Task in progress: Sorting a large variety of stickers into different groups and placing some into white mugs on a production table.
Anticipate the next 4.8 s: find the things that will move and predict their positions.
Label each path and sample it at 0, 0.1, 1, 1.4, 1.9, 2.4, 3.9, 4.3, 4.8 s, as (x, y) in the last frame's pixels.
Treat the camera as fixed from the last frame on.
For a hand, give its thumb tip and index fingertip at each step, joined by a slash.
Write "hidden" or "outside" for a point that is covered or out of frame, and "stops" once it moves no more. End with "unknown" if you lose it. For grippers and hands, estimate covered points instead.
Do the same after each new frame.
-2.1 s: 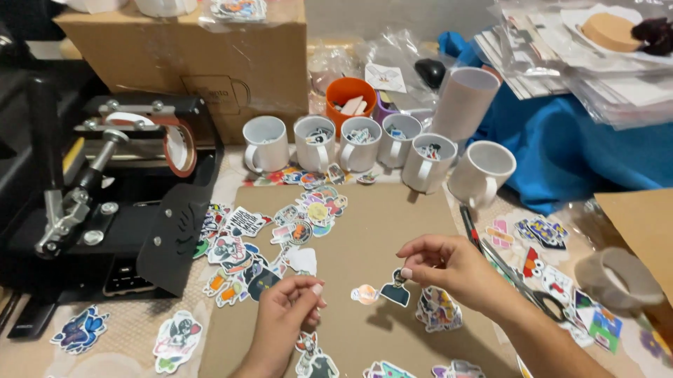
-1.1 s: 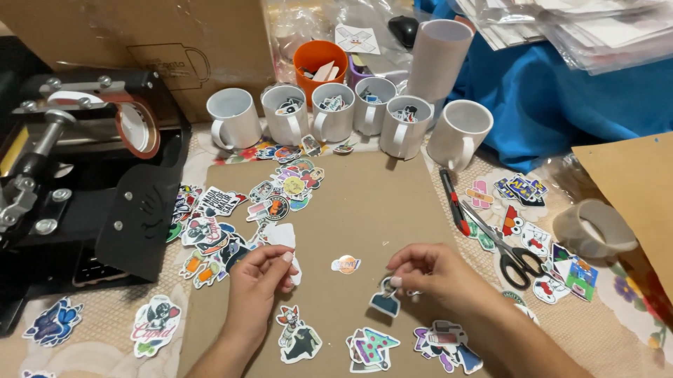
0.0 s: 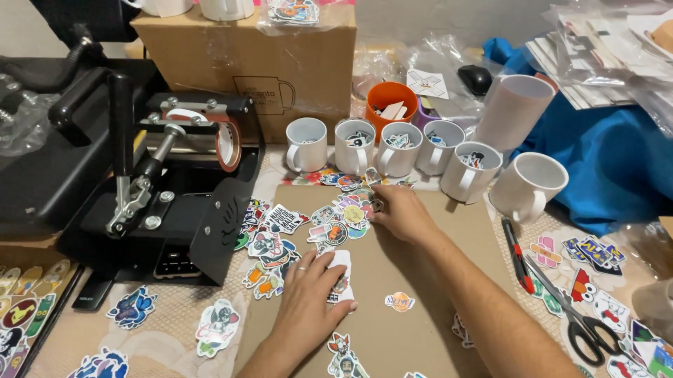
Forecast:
Minnie Mouse sticker: (376, 204) (379, 203) outside outside outside stops
purple sticker with white back: (340, 260) (340, 260) (340, 260) (340, 260) (340, 260) (340, 265) (377, 328) (385, 328) (419, 266)
left hand: (351, 301)/(343, 271) (350, 303)/(341, 270) (355, 298)/(353, 274) (355, 299)/(353, 276) (343, 307)/(330, 267) (330, 298)/(324, 268) (378, 319)/(379, 302) (378, 317)/(382, 304) (370, 309)/(371, 293)
right hand: (371, 216)/(373, 186) (373, 218)/(372, 190) outside/(534, 371) outside (425, 317)/(420, 290) (344, 279)/(340, 255) (382, 326)/(376, 310) (397, 324)/(396, 324) (427, 270)/(424, 261)

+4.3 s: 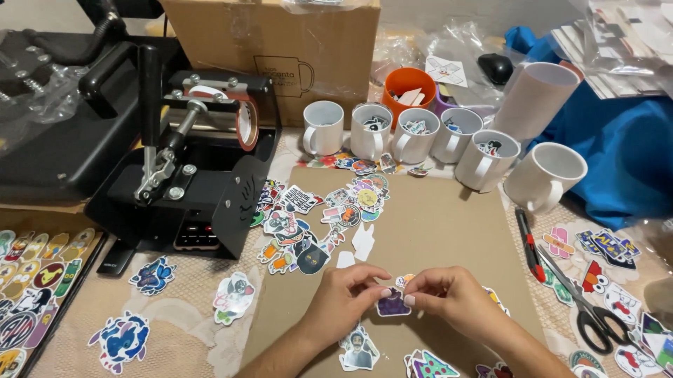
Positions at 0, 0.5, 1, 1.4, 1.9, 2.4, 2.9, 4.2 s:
purple sticker with white back: (393, 302) (427, 247) (454, 231) (483, 291) (410, 345) (381, 323) (387, 322) hidden
left hand: (387, 290)/(391, 279) (379, 283)/(381, 269) (361, 267)/(367, 265) (362, 268)/(368, 265) (378, 285)/(383, 276) (384, 309)/(374, 311) (388, 311)/(383, 317) (345, 287)/(347, 253)
right hand: (404, 299)/(403, 300) (436, 250)/(434, 241) (462, 230)/(460, 224) (495, 289)/(489, 279) (425, 344)/(418, 321) (477, 317)/(473, 298) (568, 318)/(566, 314) (423, 302)/(414, 286)

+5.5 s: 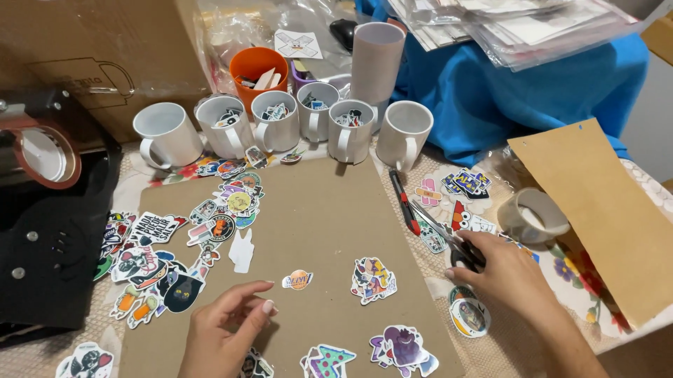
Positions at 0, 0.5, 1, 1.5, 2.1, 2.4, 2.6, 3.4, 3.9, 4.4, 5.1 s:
black-handled scissors: (454, 245) (466, 253) (341, 222) (345, 223) (345, 223) (345, 223) (345, 223) (345, 223) (345, 223) (345, 223) (375, 221)
gray and pink cartoon sticker: hidden hidden hidden (384, 232) (525, 219) (411, 346) (400, 343) (390, 345) stops
mint green and white stickers: (432, 236) (432, 236) (432, 236) (432, 236) (432, 236) (432, 236) (432, 236) (429, 229) (396, 209) (331, 203) (334, 221)
left hand: (268, 306)/(272, 288) (258, 306)/(264, 289) (246, 301)/(253, 285) (249, 303)/(256, 288) (253, 307)/(262, 297) (253, 306)/(263, 296) (256, 311)/(264, 300) (255, 315)/(263, 302) (256, 318)/(265, 302) (257, 318)/(263, 305) (264, 323)/(271, 311)
right hand: (452, 272)/(458, 234) (458, 283)/(471, 234) (344, 236)/(360, 197) (376, 246)/(380, 233) (529, 221)/(533, 211) (406, 344)/(404, 307) (396, 347)/(399, 322) (432, 251)/(435, 227) (390, 206)/(390, 210) (327, 196)/(324, 197) (362, 204)/(366, 184)

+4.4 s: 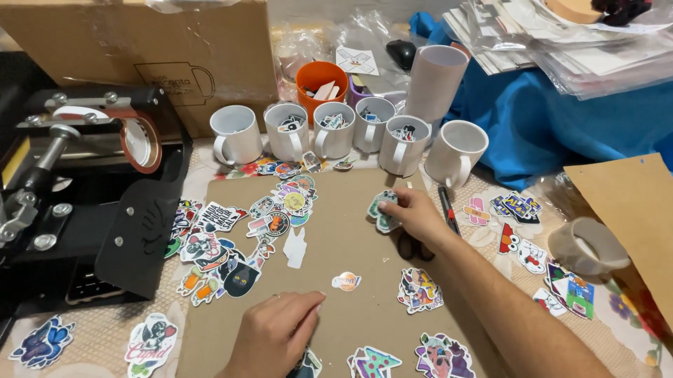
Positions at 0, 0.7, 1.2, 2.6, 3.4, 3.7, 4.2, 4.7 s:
black-handled scissors: (408, 237) (428, 232) stops
mint green and white stickers: (385, 210) (384, 227) stops
red Elmo sticker: (509, 239) (509, 239) (509, 238) (432, 358) stops
Hello Kitty sticker: (549, 301) (549, 301) (549, 301) (549, 305) (535, 257) (534, 253) (500, 254) (379, 343)
Hello Kitty sticker: (532, 256) (532, 256) (532, 256) (532, 256) (532, 256) (532, 259) (495, 252) (403, 346)
left hand: (314, 309)/(321, 297) (318, 315)/(326, 305) (316, 313)/(323, 302) (313, 315)/(321, 303) (311, 317)/(319, 303) (313, 318)/(321, 305) (320, 315)/(328, 303) (378, 347)/(383, 336)
right hand: (380, 203)/(377, 204) (416, 214)/(420, 195) (501, 248)/(520, 241) (560, 313)/(551, 289) (541, 274)/(546, 261) (543, 276)/(529, 251) (513, 265)/(508, 255) (400, 349)/(396, 344)

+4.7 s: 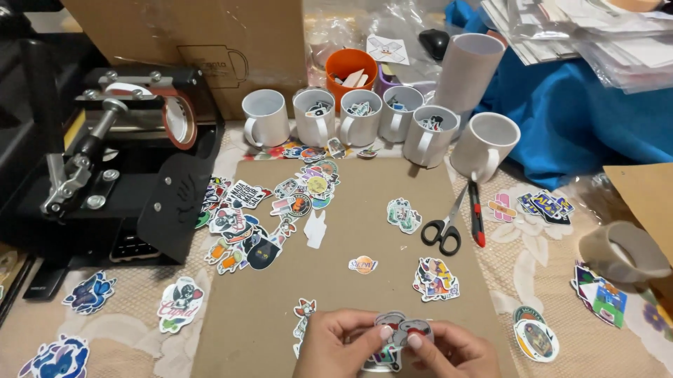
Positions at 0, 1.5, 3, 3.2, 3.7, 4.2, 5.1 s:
Hello Kitty sticker: (390, 327) hidden (443, 287) (443, 287) (443, 287) hidden hidden
Hello Kitty sticker: (414, 333) hidden (440, 286) (440, 286) hidden hidden hidden
black cat sticker: (263, 253) (263, 253) (318, 320) (378, 318) (440, 274) (443, 276) (449, 281)
left hand: (389, 330)/(395, 321) (258, 320)/(262, 310) (320, 318)/(333, 318) (366, 309)/(381, 303) (380, 294)/(381, 292) (250, 282)/(255, 264) (299, 280)/(310, 276)
right hand: (411, 336)/(408, 331) (379, 279)/(379, 251) (485, 230)/(473, 219) (457, 251)/(446, 242) (443, 278)/(441, 261) (374, 268)/(376, 250) (344, 266)/(331, 248)

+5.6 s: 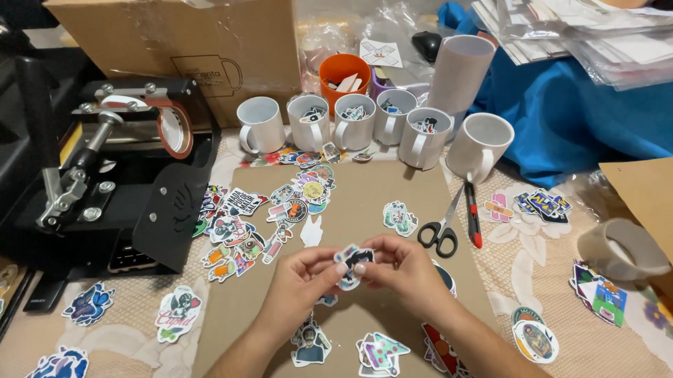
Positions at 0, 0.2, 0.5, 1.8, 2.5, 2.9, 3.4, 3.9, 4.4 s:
black-haired anime face sticker: (357, 261) (356, 275) (378, 264) (431, 269) (429, 281) stops
blue-haired character sticker: (347, 272) (342, 282) (350, 271) (333, 272) (325, 265) (327, 266) (328, 260) (299, 234) (297, 226)
small blue cartoon sticker: (327, 299) (327, 299) (327, 299) (327, 299) (327, 299) (327, 299) (327, 299) (312, 288) (313, 291)
left hand: (342, 266)/(346, 247) (339, 270)/(345, 270) (340, 271)/(345, 273) (316, 257)/(326, 260) (307, 251)/(315, 254) (308, 252)/(317, 254) (308, 252)/(314, 250) (292, 245)/(288, 224) (292, 240)/(289, 232)
right hand: (356, 269)/(357, 255) (355, 280)/(353, 272) (394, 263)/(388, 255) (446, 267)/(446, 258) (438, 280)/(437, 268) (439, 243)/(430, 224) (450, 244)/(440, 229) (321, 307)/(308, 273) (324, 299)/(315, 280)

